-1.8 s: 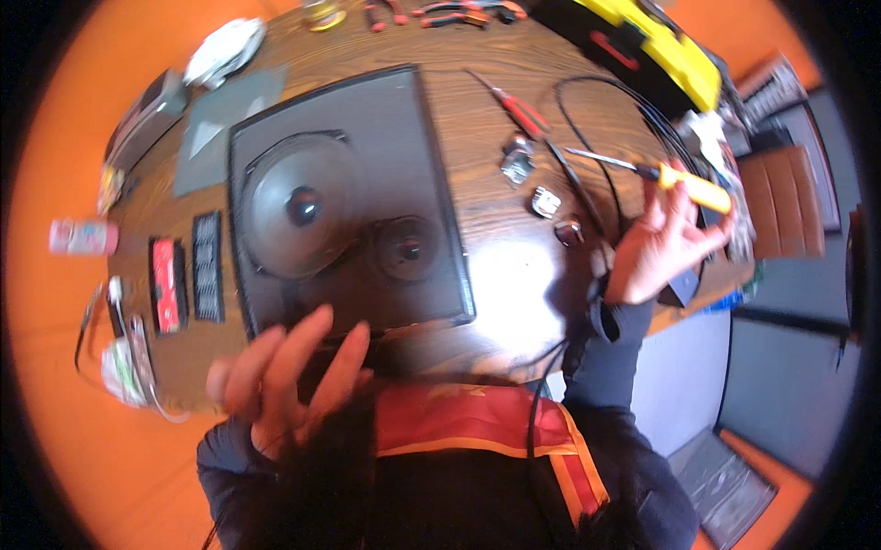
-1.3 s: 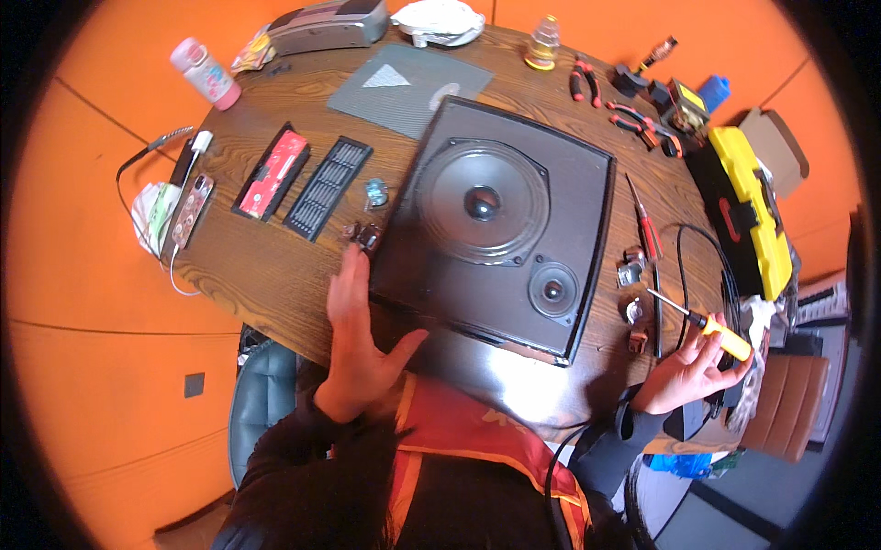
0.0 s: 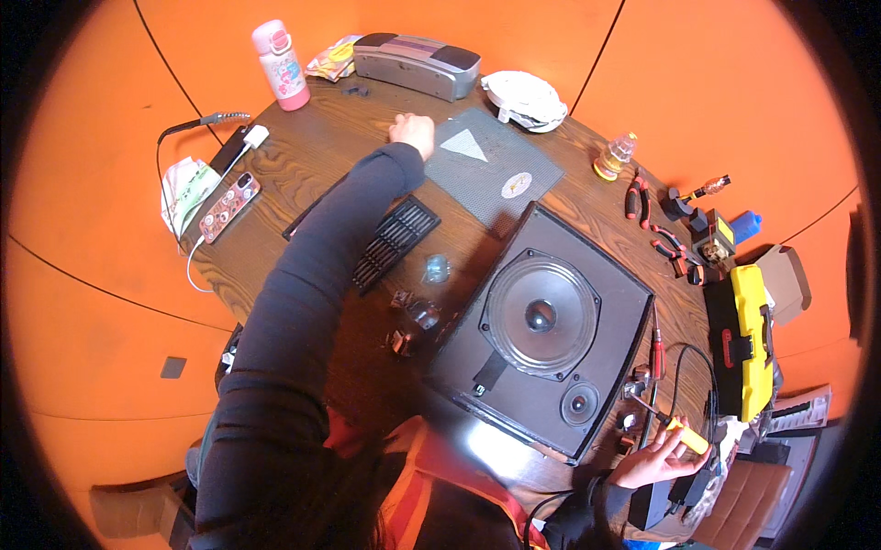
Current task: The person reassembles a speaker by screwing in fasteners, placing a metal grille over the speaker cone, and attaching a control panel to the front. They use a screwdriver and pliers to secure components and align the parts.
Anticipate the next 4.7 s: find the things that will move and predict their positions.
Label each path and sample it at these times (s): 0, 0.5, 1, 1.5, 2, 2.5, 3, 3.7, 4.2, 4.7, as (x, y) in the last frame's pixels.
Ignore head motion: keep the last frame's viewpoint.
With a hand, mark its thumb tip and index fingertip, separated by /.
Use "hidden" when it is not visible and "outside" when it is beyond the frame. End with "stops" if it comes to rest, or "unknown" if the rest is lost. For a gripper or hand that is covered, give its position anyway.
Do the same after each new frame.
yellow-handled screwdriver: (673, 425) (669, 417) (699, 356) (722, 377) (704, 371) (666, 453) stops
metal speaker grille with triangular sticker: (489, 162) (474, 148) (472, 125) (408, 80) (428, 226) (470, 337) (684, 322) (672, 317) (558, 393) (681, 274)
left hand: (427, 138)/(419, 130) (425, 114)/(407, 121) (425, 78)/(420, 78) (296, 116)/(300, 104) (308, 274)/(312, 257) (336, 360)/(339, 343) (387, 379)/(368, 308) (479, 449)/(496, 419) (441, 351)/(425, 338) (570, 231)/(584, 195)
right hand: (680, 429)/(707, 442) (678, 426)/(705, 439) (706, 338)/(726, 324) (715, 372)/(716, 374) (694, 377)/(698, 380) (604, 477)/(611, 428) (634, 506)/(676, 485) (621, 466)/(663, 434) (651, 481)/(721, 480) (678, 361)/(687, 346)

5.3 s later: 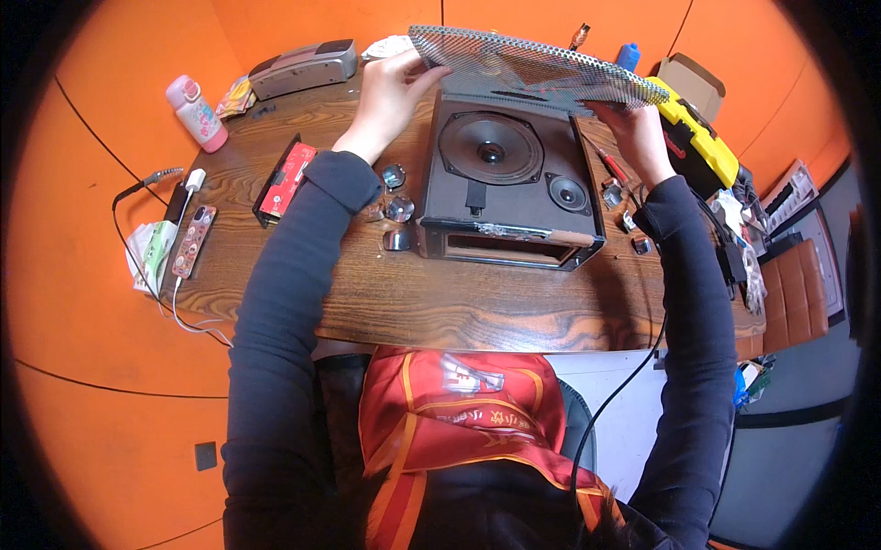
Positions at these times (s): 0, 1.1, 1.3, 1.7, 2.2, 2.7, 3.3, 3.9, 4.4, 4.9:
metal speaker grille with triangular sticker: (534, 69) (522, 141) (519, 152) (519, 150) (516, 149) stops
left hand: (446, 73)/(444, 56) (439, 124)/(446, 113) (447, 141)/(446, 126) (433, 136)/(445, 123) (427, 138)/(446, 120) (434, 142)/(446, 127) (445, 126)/(449, 131) (446, 130)/(446, 124) (434, 141)/(437, 126) (446, 143)/(452, 130)
right hand: (591, 105)/(587, 88) (585, 150)/(573, 129) (585, 153)/(570, 135) (585, 147)/(570, 134) (582, 152)/(567, 137) (583, 132)/(567, 139) (587, 152)/(563, 127) (629, 160)/(604, 103) (388, 392)/(327, 359) (522, 224)/(511, 184)

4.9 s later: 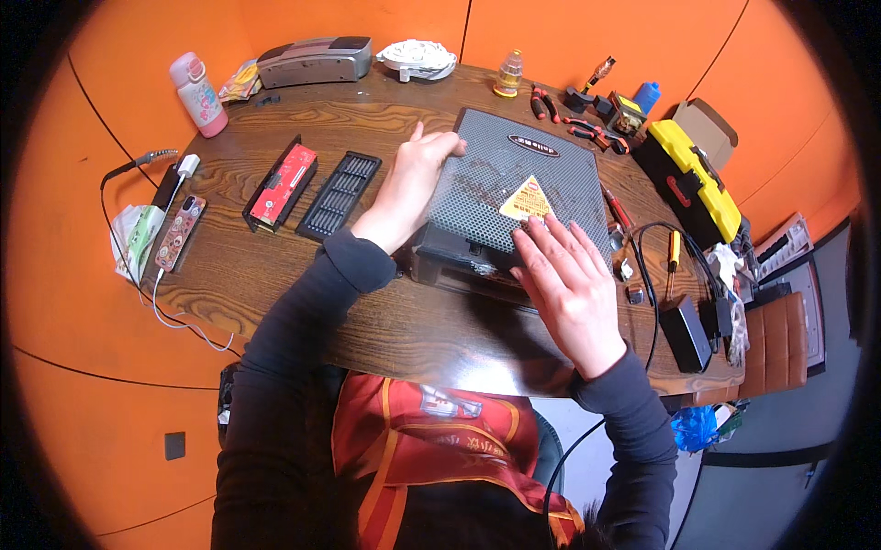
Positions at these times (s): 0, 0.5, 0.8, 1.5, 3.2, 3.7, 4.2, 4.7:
left hand: (454, 168)/(463, 155) (431, 168)/(440, 133) (470, 102)/(482, 108) (470, 122)/(474, 119) (478, 277)/(464, 212) (470, 227)/(447, 187) (466, 210)/(450, 179) (447, 224)/(432, 179)
right hand: (523, 269)/(519, 229) (538, 270)/(517, 234) (547, 262)/(525, 223) (545, 273)/(536, 234) (618, 271)/(629, 233) (633, 268)/(625, 230) (623, 262)/(615, 225) (635, 268)/(604, 230)

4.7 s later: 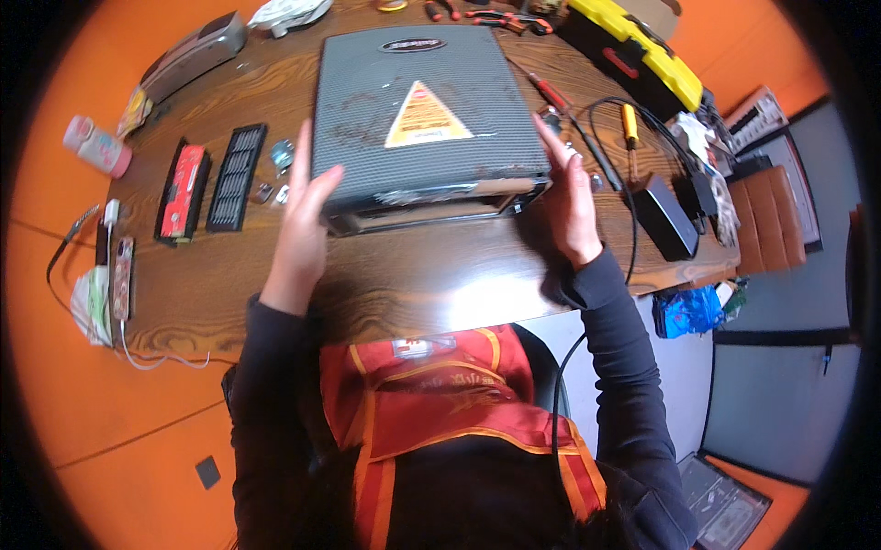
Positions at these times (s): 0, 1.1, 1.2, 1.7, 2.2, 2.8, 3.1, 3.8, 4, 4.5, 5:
red and black cutting pliers: (440, 8) (440, 8) (440, 8) (440, 8) (440, 8) (440, 8) (436, 5) outside outside (561, 194) (559, 164)
left hand: (330, 166)/(313, 123) (467, 226)/(479, 172) (464, 223)/(477, 171) (458, 217)/(469, 167) (463, 224)/(476, 173) (490, 231)/(497, 183) (493, 244)/(503, 202) (495, 240)/(505, 199) (486, 234)/(497, 193) (474, 225)/(484, 184) (490, 243)/(486, 186)
right hand: (577, 152)/(530, 117) (655, 81)/(648, 67) (662, 94)/(654, 83) (712, 160)/(704, 145) (667, 119)/(661, 105) (531, 53)/(521, 46) (449, 15)/(456, 13) outside outside (602, 222)/(608, 247) (603, 185)/(605, 209)

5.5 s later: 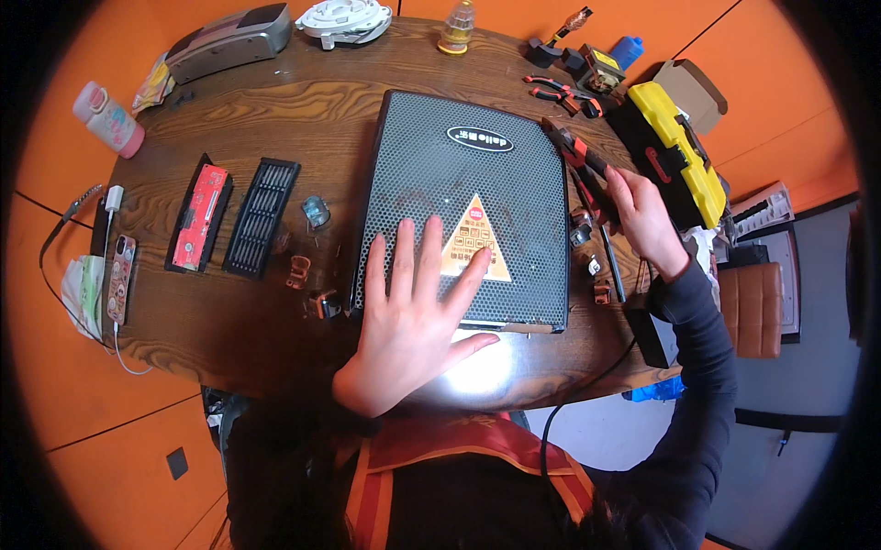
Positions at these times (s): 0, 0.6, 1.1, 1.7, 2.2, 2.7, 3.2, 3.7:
red and black cutting pliers: (578, 153) (478, 181) (438, 261) (480, 159) (456, 160) (521, 131) (584, 140) (560, 263)
left hand: (485, 338)/(487, 254) (549, 353)/(526, 286) (538, 350)/(525, 296) (420, 294)/(368, 235) (396, 293)/(361, 236) (388, 302)/(356, 242) (376, 297)/(349, 237) (369, 286)/(349, 230)
right hand: (606, 173)/(605, 192) (544, 218)/(555, 201) (505, 295)/(516, 251) (517, 218)/(532, 184) (495, 215)/(512, 185) (553, 184)/(570, 165) (595, 192)/(611, 180) (578, 309)/(601, 291)

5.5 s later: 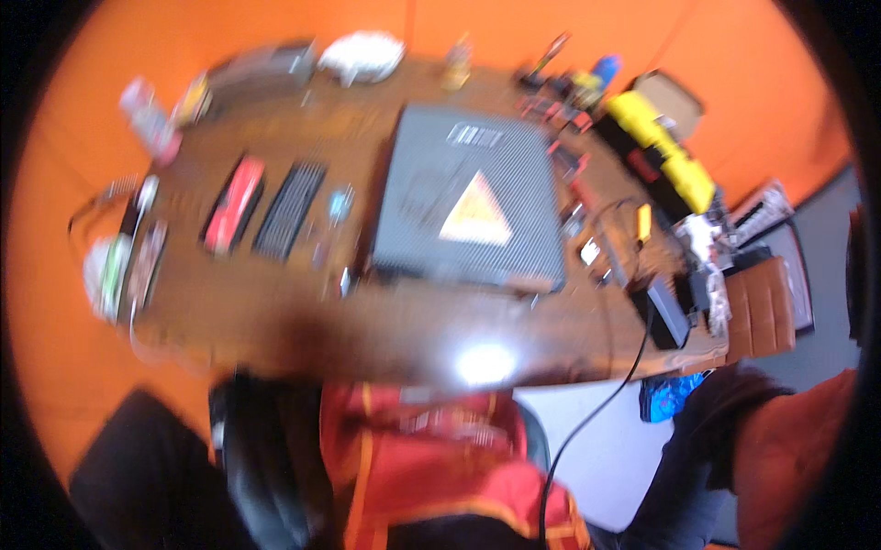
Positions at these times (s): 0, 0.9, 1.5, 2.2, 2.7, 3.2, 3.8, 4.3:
left hand: (164, 278)/(149, 193) (266, 317)/(245, 259) (388, 344)/(371, 298) (406, 340)/(399, 339) (411, 344)/(403, 337) (407, 345)/(402, 338) (378, 343)/(380, 334) (374, 341)/(377, 332)

